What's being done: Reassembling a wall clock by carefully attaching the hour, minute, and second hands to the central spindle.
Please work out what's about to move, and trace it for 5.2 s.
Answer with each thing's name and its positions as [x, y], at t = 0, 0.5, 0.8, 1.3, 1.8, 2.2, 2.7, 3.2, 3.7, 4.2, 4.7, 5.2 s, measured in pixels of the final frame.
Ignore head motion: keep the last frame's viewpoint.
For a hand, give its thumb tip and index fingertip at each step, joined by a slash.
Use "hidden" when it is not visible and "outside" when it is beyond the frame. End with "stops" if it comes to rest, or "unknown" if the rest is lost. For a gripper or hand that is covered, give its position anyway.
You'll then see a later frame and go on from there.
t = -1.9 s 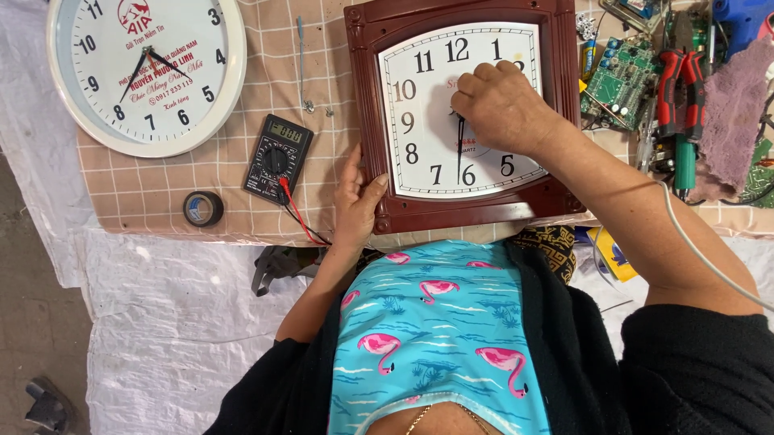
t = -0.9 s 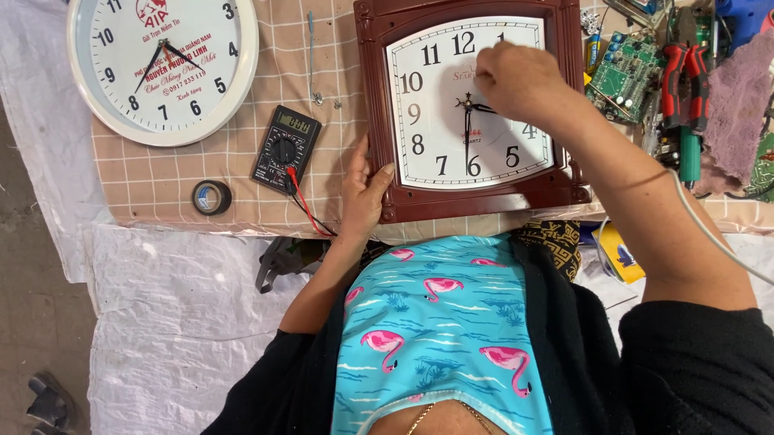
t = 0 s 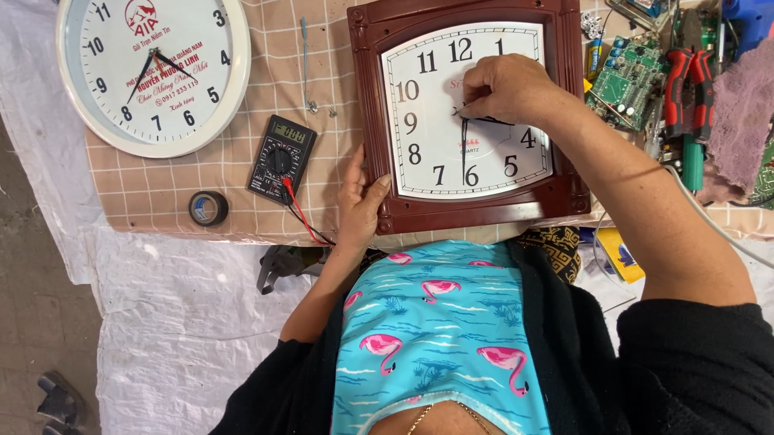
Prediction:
thin clock second hand: hidden [456, 115] [452, 117] [453, 118] [449, 113] [449, 108] [455, 104] [457, 96] [458, 99] [458, 97] stops
left hand: [388, 181]/[365, 145] [389, 180]/[367, 144] [387, 181]/[365, 144] [388, 181]/[365, 144] [391, 176]/[360, 139] [390, 177]/[360, 141] [386, 162]/[360, 121] [465, 146]/[465, 96] [468, 143]/[464, 96] [470, 141]/[471, 97] [452, 136]/[465, 100] [446, 137]/[452, 108]
right hand: [468, 119]/[475, 110] [469, 108]/[477, 119] [467, 108]/[479, 117] [487, 126]/[465, 106] [476, 128]/[460, 113] [470, 146]/[463, 109] [490, 164]/[485, 137] [474, 194]/[482, 161] [472, 199]/[482, 168] [472, 199]/[480, 170] [471, 201]/[480, 171] [461, 152]/[473, 97]

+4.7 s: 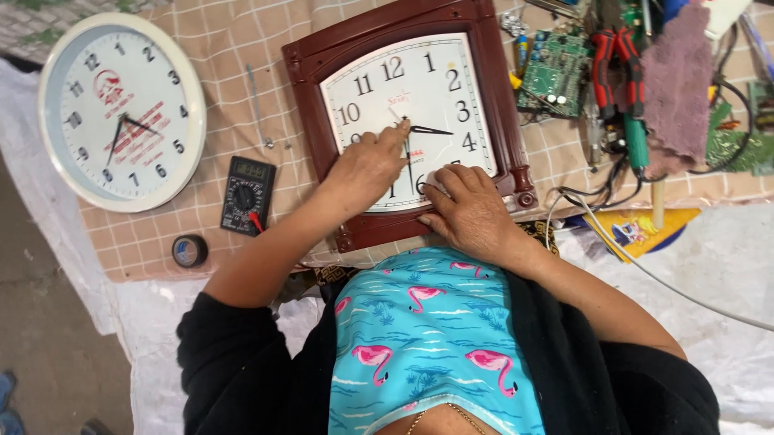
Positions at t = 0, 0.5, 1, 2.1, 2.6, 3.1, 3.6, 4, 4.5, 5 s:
thin clock second hand: [398, 118] [387, 119] [412, 131] [399, 125] [408, 121] [405, 127] [410, 125] [410, 133] stops
left hand: [400, 156]/[404, 122] [390, 160]/[390, 132] [382, 165]/[377, 118] [332, 197]/[306, 166] [332, 198]/[308, 167] [329, 199]/[305, 168] [329, 201]/[305, 170] [329, 201]/[305, 168] stops
right hand: [418, 218]/[425, 187] [403, 172]/[402, 121] [441, 142]/[430, 124] [425, 157]/[411, 143] [421, 163]/[416, 137] [435, 148]/[412, 138] [438, 159]/[410, 142] [427, 152]/[419, 136] [412, 135]/[410, 125] [409, 142]/[405, 109]

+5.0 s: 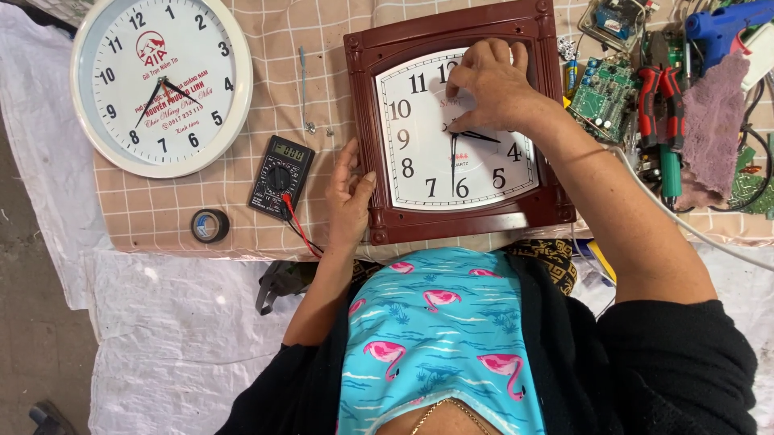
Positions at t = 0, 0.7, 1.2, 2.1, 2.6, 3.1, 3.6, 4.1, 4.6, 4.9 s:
right hand: [453, 131]/[454, 100] [449, 122]/[443, 79] [473, 115]/[455, 118] [479, 138]/[458, 124] [472, 139]/[460, 119] [477, 129]/[463, 125] [462, 150]/[454, 117] [461, 121]/[460, 118] [462, 117]/[456, 117] [455, 123]/[460, 122]

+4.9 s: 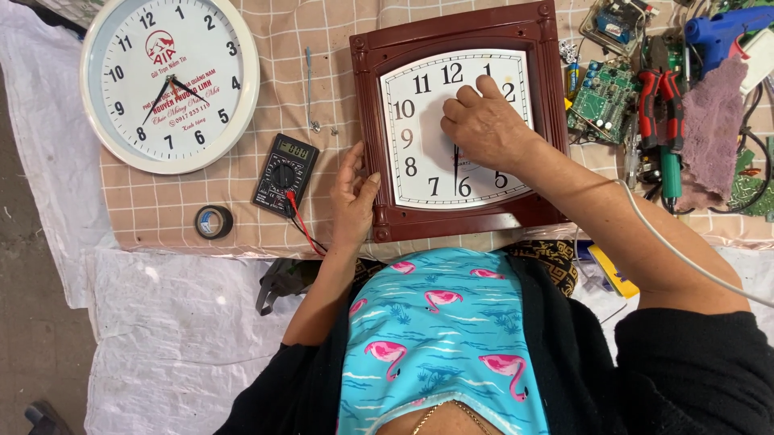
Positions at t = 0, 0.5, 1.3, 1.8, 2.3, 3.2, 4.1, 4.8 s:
right hand: [459, 127]/[463, 126] [461, 129]/[458, 126] [465, 122]/[468, 122] [453, 117]/[469, 125] [472, 121]/[459, 120] [477, 131]/[468, 137] [480, 131]/[463, 122] [473, 151]/[458, 132]

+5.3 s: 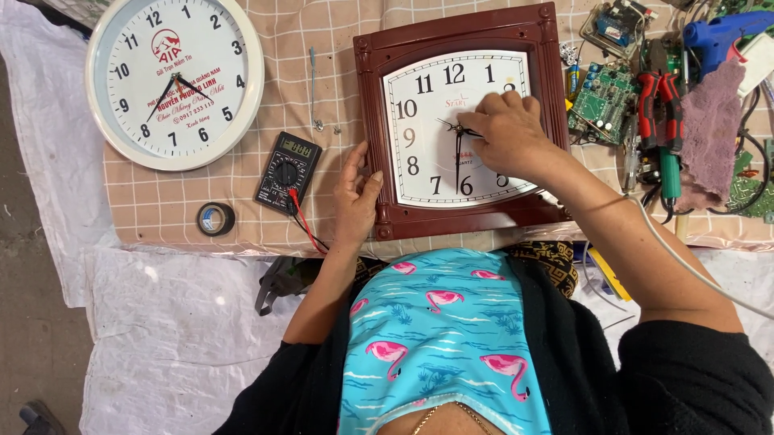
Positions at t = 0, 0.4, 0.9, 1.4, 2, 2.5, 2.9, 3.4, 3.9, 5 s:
thin clock second hand: [447, 123] [449, 123] [454, 119] [455, 118] [460, 119] [464, 117] stops
left hand: [383, 174]/[365, 140] [383, 175]/[365, 142] [383, 175]/[366, 142] [381, 180]/[364, 145] [382, 176]/[364, 143] [353, 169]/[331, 140] [357, 152]/[348, 126] [446, 159]/[455, 124] [446, 152]/[458, 124] [452, 119]/[452, 123]
right hand: [478, 143]/[467, 123] [479, 139]/[467, 130] [464, 154]/[462, 133] [488, 139]/[462, 132] [465, 155]/[458, 131] [467, 143]/[460, 128] [471, 146]/[462, 116] [524, 158]/[535, 120] [520, 161]/[536, 120] [517, 164]/[534, 122]

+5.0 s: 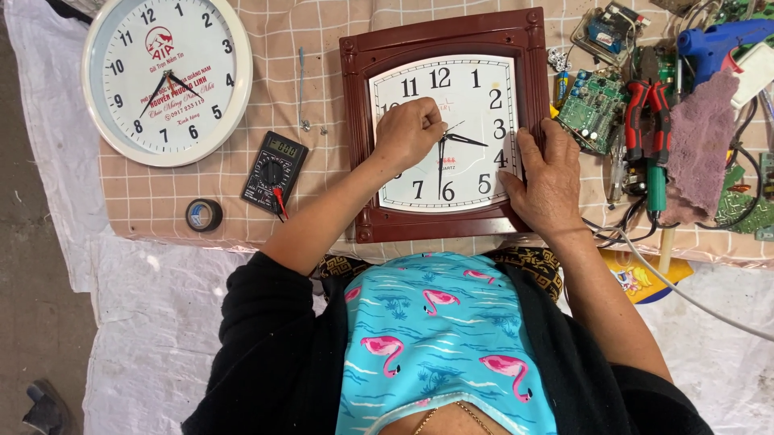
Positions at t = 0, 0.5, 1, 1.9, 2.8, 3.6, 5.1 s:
thin clock second hand: [452, 127] [454, 129] [454, 132] [454, 131] [452, 130] [445, 122] [433, 131]
left hand: [438, 126]/[438, 131] [436, 129]/[434, 134] [437, 129]/[434, 134] [430, 159]/[444, 129] [411, 144]/[439, 129] [416, 130]/[442, 115] [352, 159]/[338, 130]
right hand: [502, 175]/[520, 133] [501, 176]/[519, 134] [500, 174]/[519, 133] [500, 175]/[520, 133] [500, 173]/[520, 133] [506, 166]/[520, 127] [439, 133]/[441, 130]

